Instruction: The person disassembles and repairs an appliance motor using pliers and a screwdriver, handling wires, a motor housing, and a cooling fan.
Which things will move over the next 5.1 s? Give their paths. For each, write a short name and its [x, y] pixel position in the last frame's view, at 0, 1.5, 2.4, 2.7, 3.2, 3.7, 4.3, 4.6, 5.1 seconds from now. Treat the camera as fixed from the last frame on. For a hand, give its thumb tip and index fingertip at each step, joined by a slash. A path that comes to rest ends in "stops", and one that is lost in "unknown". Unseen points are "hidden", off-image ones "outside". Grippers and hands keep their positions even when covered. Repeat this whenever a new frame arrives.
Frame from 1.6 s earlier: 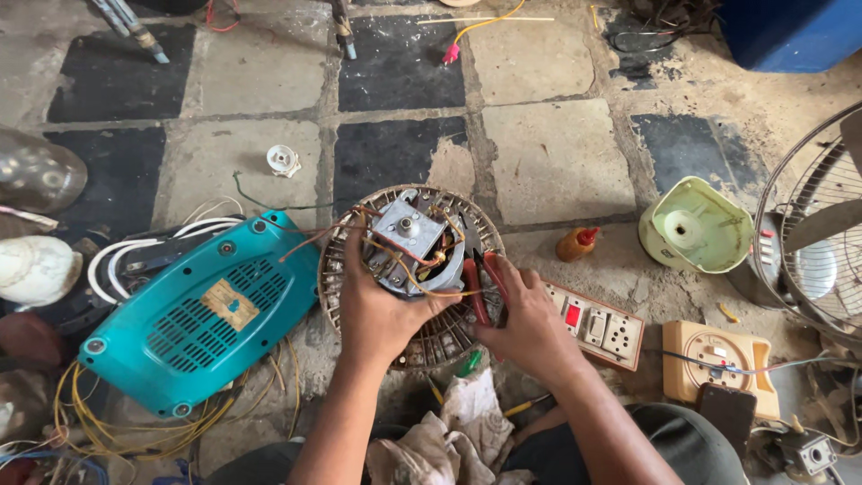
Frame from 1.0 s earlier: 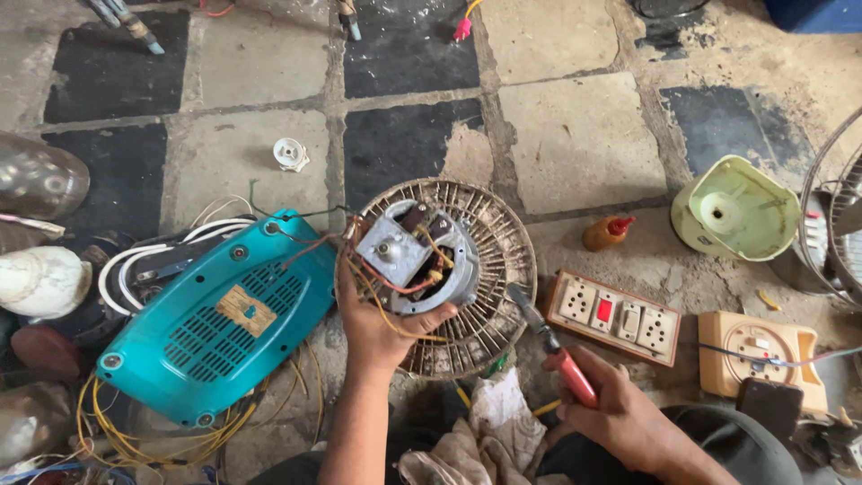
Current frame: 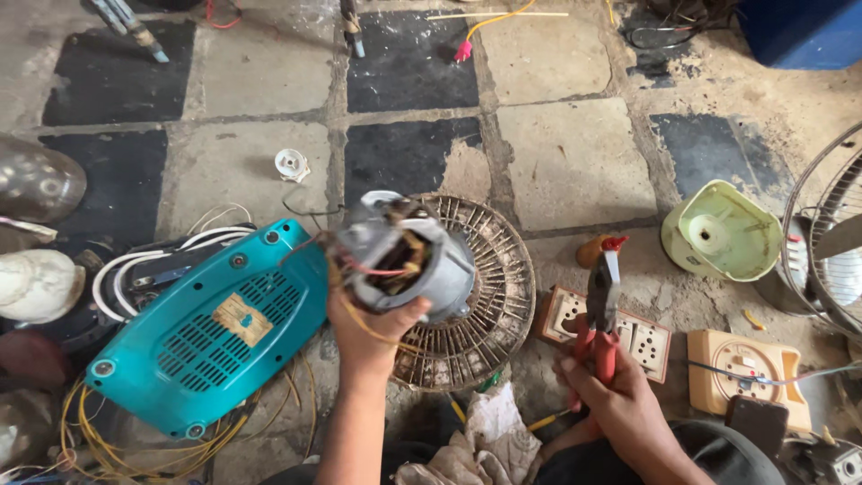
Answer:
metal fan motor with wires: [401, 256] [430, 320] [455, 270] stops
red-handled pliers: [598, 330] [541, 388] [561, 385] [549, 394] hidden hidden [527, 394] stops
left hand: [426, 306]/[361, 229] [461, 409]/[391, 263] [488, 322]/[419, 243] [417, 318]/[375, 281] [472, 438]/[481, 401] [503, 426]/[511, 392] [366, 269]/[360, 273] [367, 269]/[361, 271] [376, 277]/[374, 275]
right hand: [569, 361]/[568, 343] [527, 413]/[528, 394] [543, 371]/[553, 355] [536, 373]/[550, 344] [496, 407]/[481, 400] [536, 377]/[516, 380] [527, 276]/[522, 263] [521, 282]/[518, 268] [504, 271]/[513, 267]

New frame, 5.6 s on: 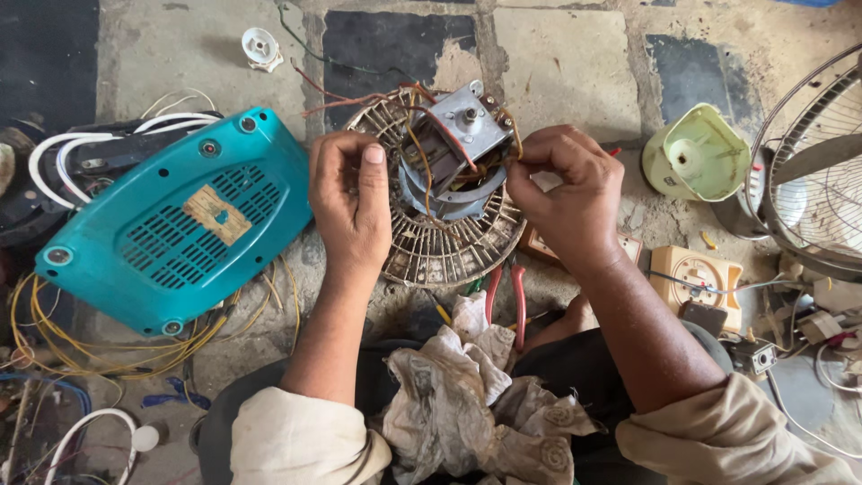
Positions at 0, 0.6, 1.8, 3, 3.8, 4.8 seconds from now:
dirty white rag: [469, 397] [469, 397] [469, 397] [534, 440] outside outside
left hand: [375, 149]/[375, 151] [375, 149]/[375, 154] [357, 148]/[360, 145] [498, 440]/[495, 410] outside/[688, 439] outside
right hand: [519, 159]/[525, 157] [505, 162]/[519, 161] [545, 337]/[540, 330] [508, 294]/[507, 285] [721, 90]/[699, 106] unknown

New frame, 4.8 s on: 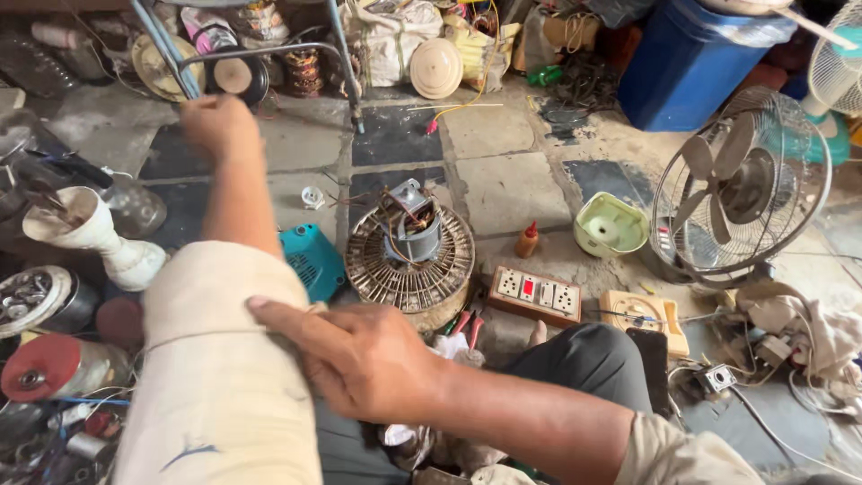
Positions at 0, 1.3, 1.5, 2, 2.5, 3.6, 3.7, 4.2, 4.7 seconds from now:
metal fan motor with wires: [411, 222] [411, 222] [411, 222] [411, 222] [411, 222] [411, 222] [411, 222] [422, 238] [421, 233]
green-handled screwdriver with yellow shaft: hidden hidden hidden hidden hidden [501, 243] [484, 209] [454, 145] [449, 147]
dirty white rag: [451, 353] [477, 411] [481, 410] [466, 425] [480, 428] [459, 391] stops
left hand: [230, 91]/[218, 94] [463, 406]/[465, 376] [480, 412]/[476, 391] [450, 413]/[462, 400] [459, 414]/[472, 402] [489, 289]/[484, 277] [476, 252]/[471, 252] [445, 184]/[444, 173] [447, 193]/[443, 182]
right hand: [283, 370]/[246, 306] [462, 367]/[458, 365] [456, 362]/[456, 361] [456, 367]/[454, 366] [458, 365]/[464, 364] [494, 218]/[488, 211] [466, 198]/[468, 181] [428, 142]/[442, 84] [429, 139]/[436, 91]

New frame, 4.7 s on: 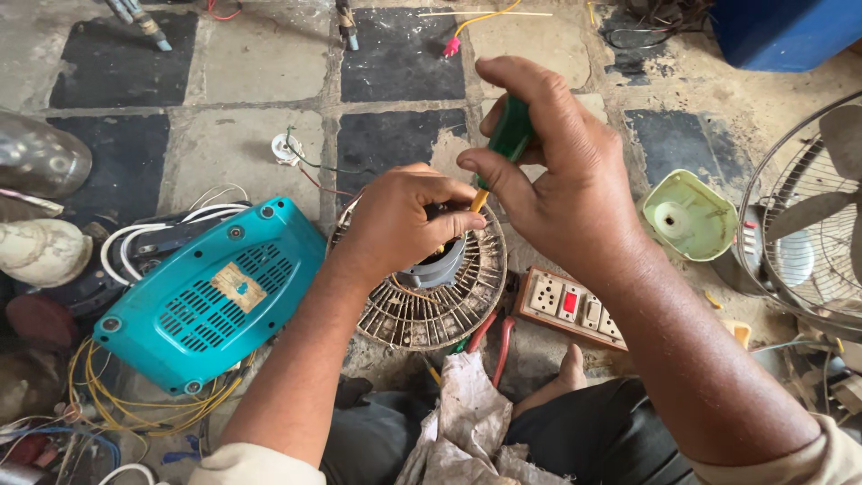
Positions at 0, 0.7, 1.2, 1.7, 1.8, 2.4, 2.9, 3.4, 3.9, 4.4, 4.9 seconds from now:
metal fan motor with wires: [434, 256] [433, 254] [431, 254] [420, 237] stops
green-handled screwdriver with yellow shaft: [496, 162] [490, 169] [491, 177] [491, 184] [490, 176] [472, 185] [476, 189] [469, 188] [488, 187] stops
left hand: [481, 225]/[476, 203] [479, 228]/[473, 202] [479, 228]/[477, 198] [401, 272]/[343, 250] [423, 290]/[338, 247] [449, 274]/[379, 221] [450, 277]/[387, 223] stops
right hand: [462, 158]/[487, 67] [464, 175]/[477, 92] [486, 163]/[472, 94] [471, 169]/[465, 88] [486, 170]/[481, 79] [469, 180]/[469, 85] [471, 179]/[467, 96] [471, 176]/[472, 109] [484, 166]/[520, 117] [473, 169]/[499, 96] [506, 179]/[509, 106]

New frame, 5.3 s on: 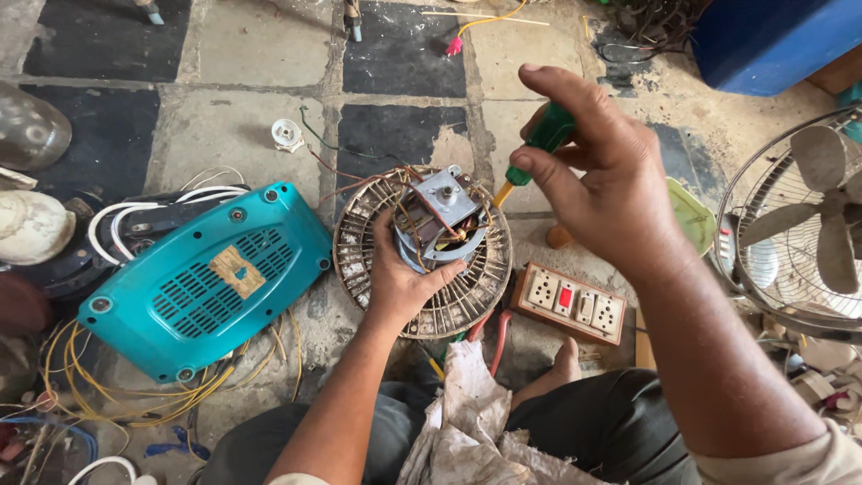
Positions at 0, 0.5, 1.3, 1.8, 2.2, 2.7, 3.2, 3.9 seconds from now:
green-handled screwdriver with yellow shaft: [523, 167] [515, 165] [541, 153] [532, 167] [523, 161] [515, 158] [565, 136] [383, 161]
left hand: [461, 265]/[402, 206] [463, 264]/[402, 205] [466, 264]/[403, 205] [464, 264]/[402, 207] [465, 261]/[403, 202] [463, 263]/[401, 207] [465, 256]/[387, 211] [384, 244]/[386, 205]
right hand: [515, 158]/[532, 78] [508, 154]/[527, 95] [626, 54]/[589, 69] [593, 80]/[553, 107] [545, 90]/[560, 46] [517, 147]/[532, 67] [568, 118]/[611, 89] [399, 159]/[373, 73]

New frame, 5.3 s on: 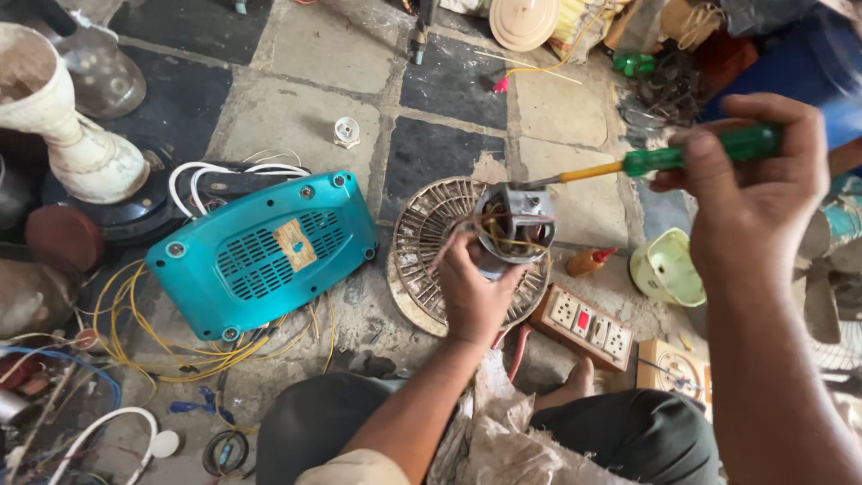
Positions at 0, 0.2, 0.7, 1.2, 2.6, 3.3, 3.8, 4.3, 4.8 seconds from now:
green-handled screwdriver with yellow shaft: [644, 162] [713, 195] [677, 264] [560, 343] [599, 221] [589, 213] [558, 261] [529, 363] [530, 332]
left hand: [535, 260]/[473, 224] [529, 265]/[469, 229] [510, 248]/[473, 208] [520, 249]/[493, 216] [528, 264]/[470, 198] [526, 261]/[471, 197] [539, 266]/[471, 193] [527, 250]/[470, 201] [503, 248]/[498, 242]
right hand: [692, 130]/[730, 111] [774, 182]/[820, 165] [711, 264]/[747, 233] [535, 284]/[528, 262] [609, 210]/[622, 169] [608, 202]/[613, 186] [586, 244]/[560, 231] [551, 351]/[536, 330] [543, 350]/[536, 328]

